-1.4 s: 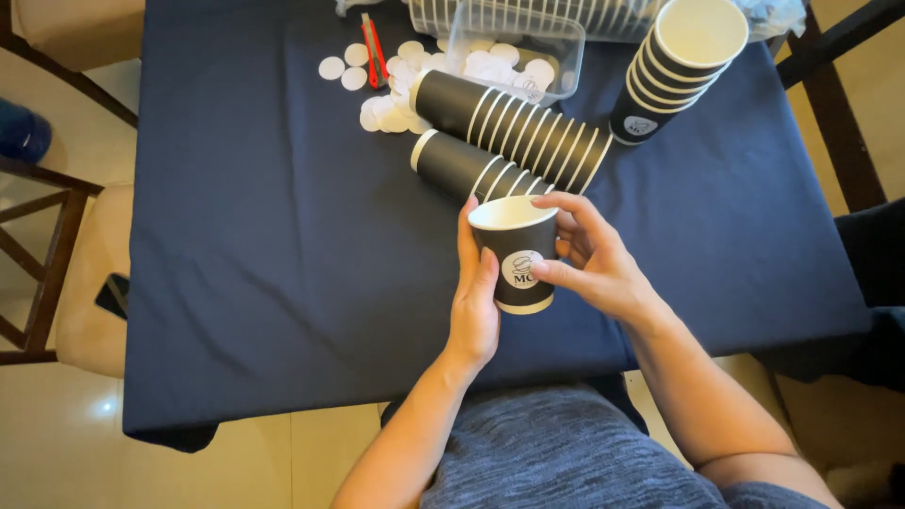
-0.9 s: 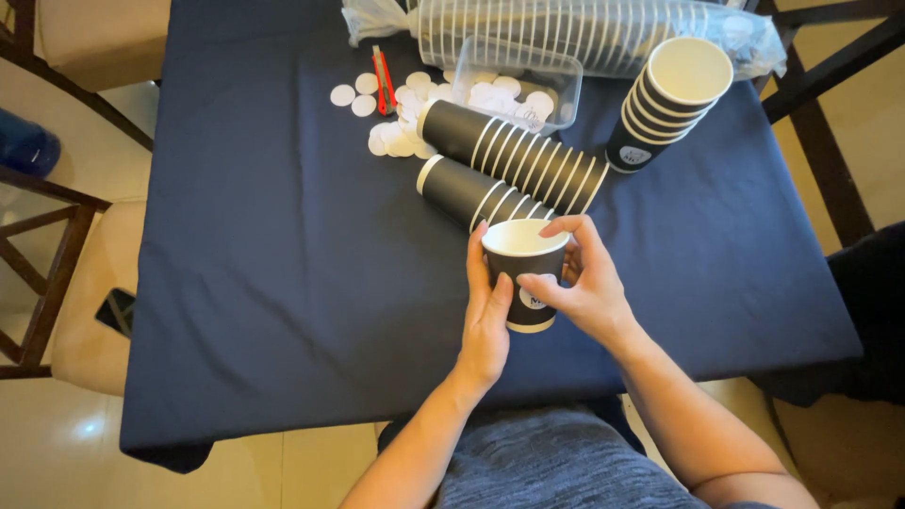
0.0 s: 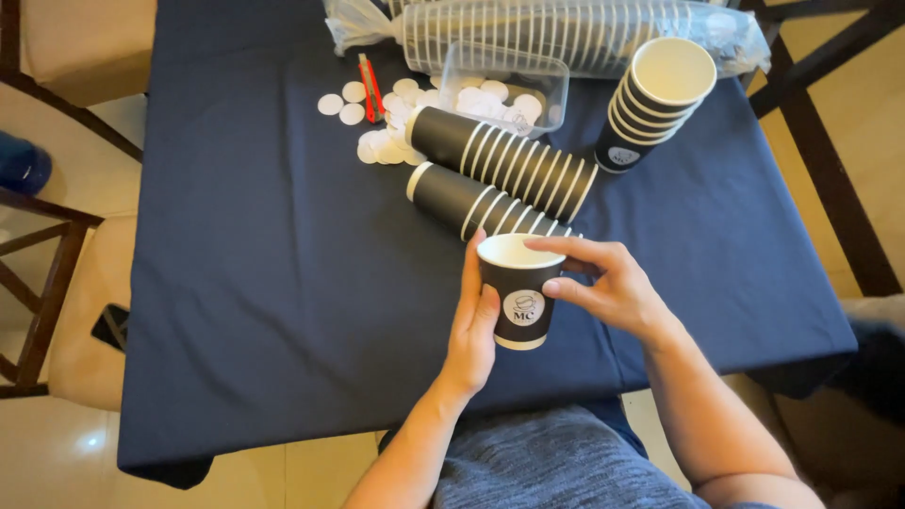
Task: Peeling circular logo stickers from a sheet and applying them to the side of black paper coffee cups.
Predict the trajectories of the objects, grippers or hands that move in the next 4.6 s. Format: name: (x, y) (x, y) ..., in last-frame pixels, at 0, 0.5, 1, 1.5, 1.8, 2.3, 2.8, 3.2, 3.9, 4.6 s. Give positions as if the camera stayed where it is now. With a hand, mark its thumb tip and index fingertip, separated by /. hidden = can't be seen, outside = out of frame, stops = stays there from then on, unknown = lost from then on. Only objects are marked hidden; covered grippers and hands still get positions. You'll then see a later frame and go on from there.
black paper cup with logo sticker: (520, 290) (527, 295) (517, 292) (517, 292) (516, 290) (511, 290) (534, 293) (764, 19) (671, 69) (671, 69)
shorter stack of plain black cups: (481, 209) (481, 209) (481, 209) (481, 209) (481, 209) (481, 209) (481, 209) (481, 209) (499, 220) (485, 226)
left hand: (490, 289)/(477, 236) (496, 292)/(484, 235) (484, 287)/(474, 235) (480, 291)/(468, 238) (486, 292)/(469, 242) (474, 284)/(462, 231) (561, 345)/(486, 232) (527, 323)/(527, 274) (468, 250)/(492, 197) (447, 263)/(442, 208)
right hand: (538, 285)/(526, 238) (533, 293)/(527, 256) (522, 291)/(528, 244) (515, 300)/(522, 244) (533, 272)/(517, 240) (515, 343)/(522, 223) (569, 301)/(564, 289) (751, 68)/(779, 68) (537, 254)/(558, 207) (552, 259)/(527, 205)

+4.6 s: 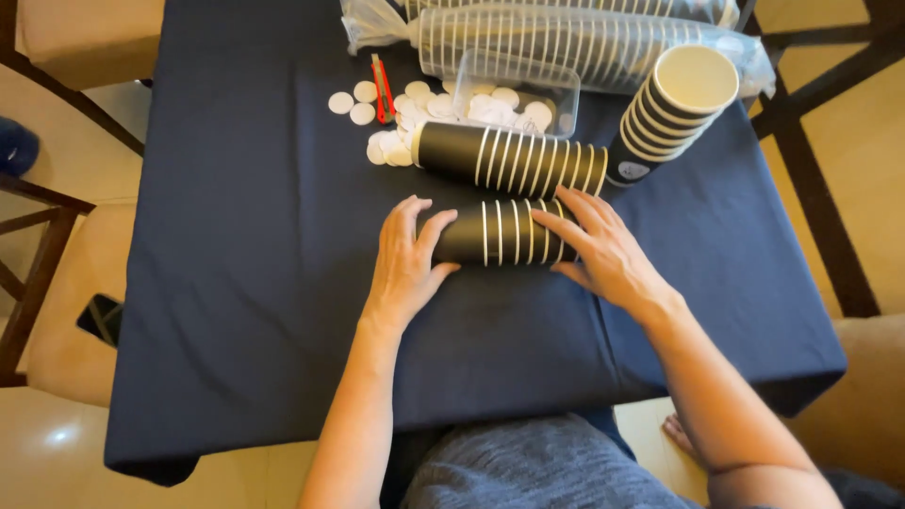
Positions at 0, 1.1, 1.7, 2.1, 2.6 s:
round white logo sticker: hidden hidden hidden (515, 102) (555, 244)
left hand: (451, 267)/(451, 212) (462, 264)/(445, 209) (459, 262)/(442, 212) (461, 263)/(439, 210) (494, 263)/(500, 241)
right hand: (557, 267)/(536, 212) (501, 119)/(503, 94) (511, 129)/(518, 108) (512, 99)/(517, 101) (574, 233)/(561, 238)

